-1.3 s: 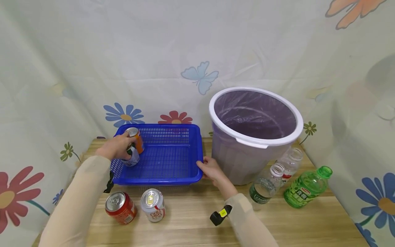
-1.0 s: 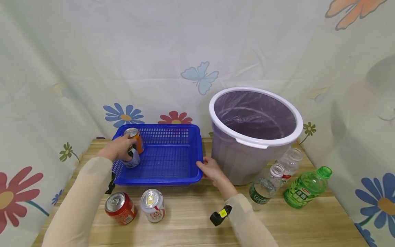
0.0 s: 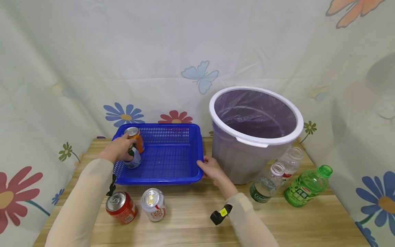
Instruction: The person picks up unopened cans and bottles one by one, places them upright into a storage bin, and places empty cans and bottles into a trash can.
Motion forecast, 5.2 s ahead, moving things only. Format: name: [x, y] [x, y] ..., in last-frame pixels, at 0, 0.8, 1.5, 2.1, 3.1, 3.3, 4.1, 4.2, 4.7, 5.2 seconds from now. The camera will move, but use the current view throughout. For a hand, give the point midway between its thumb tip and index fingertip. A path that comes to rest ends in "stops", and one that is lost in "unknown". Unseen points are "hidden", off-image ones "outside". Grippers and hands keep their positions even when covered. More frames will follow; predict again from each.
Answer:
left hand: [140, 150] [140, 148] [139, 148] [137, 147] [135, 157] [135, 159] [137, 175] [137, 177] [134, 189] [135, 197]

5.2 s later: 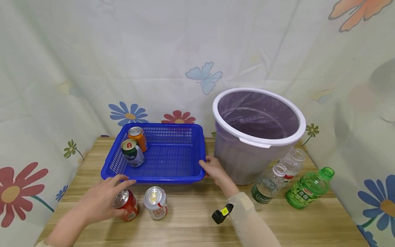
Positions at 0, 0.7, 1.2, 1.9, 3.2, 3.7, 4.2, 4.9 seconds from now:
red soda can: [126, 205] [126, 205] [126, 205] [128, 208] [127, 208] [125, 207] [123, 205] [119, 199]
left hand: [138, 195] [139, 200] [137, 202] [137, 203] [136, 204] [134, 203] [132, 201] [129, 197]

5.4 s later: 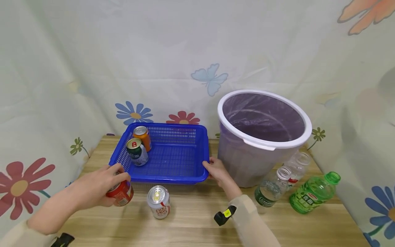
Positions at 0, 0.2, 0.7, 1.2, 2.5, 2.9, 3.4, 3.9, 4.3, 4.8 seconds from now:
red soda can: [121, 192] [120, 188] [118, 177] [119, 168] [125, 158] [127, 158] [130, 161] [131, 163] stops
left hand: [130, 189] [128, 186] [129, 176] [130, 169] [135, 155] [136, 154] [137, 157] [138, 159] [139, 161] [140, 163]

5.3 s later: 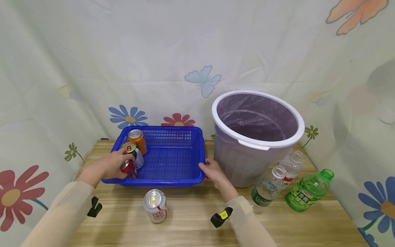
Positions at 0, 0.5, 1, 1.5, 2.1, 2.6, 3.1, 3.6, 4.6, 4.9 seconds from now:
left hand: [136, 167] [136, 167] [138, 167] [137, 166] [136, 164] [136, 164] [135, 163] [135, 162] [150, 173] [154, 180]

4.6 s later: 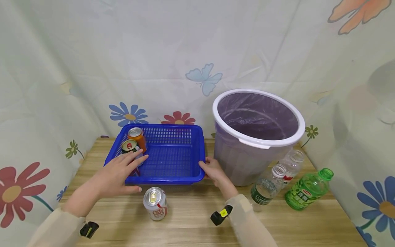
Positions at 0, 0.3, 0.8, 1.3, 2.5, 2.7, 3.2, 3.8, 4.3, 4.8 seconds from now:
left hand: [150, 171] [154, 178] [163, 192] [166, 200] [166, 202] [166, 203] [165, 203] [165, 203] [164, 203] [160, 203]

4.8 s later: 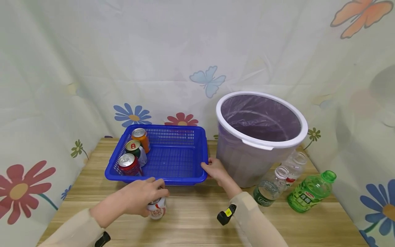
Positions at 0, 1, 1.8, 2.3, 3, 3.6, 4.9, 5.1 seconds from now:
white can with red lettering: [157, 206] [157, 192] [158, 177] [158, 169] [156, 156] [158, 150] [155, 150] [154, 149]
left hand: [163, 203] [162, 188] [163, 175] [165, 166] [163, 154] [165, 146] stops

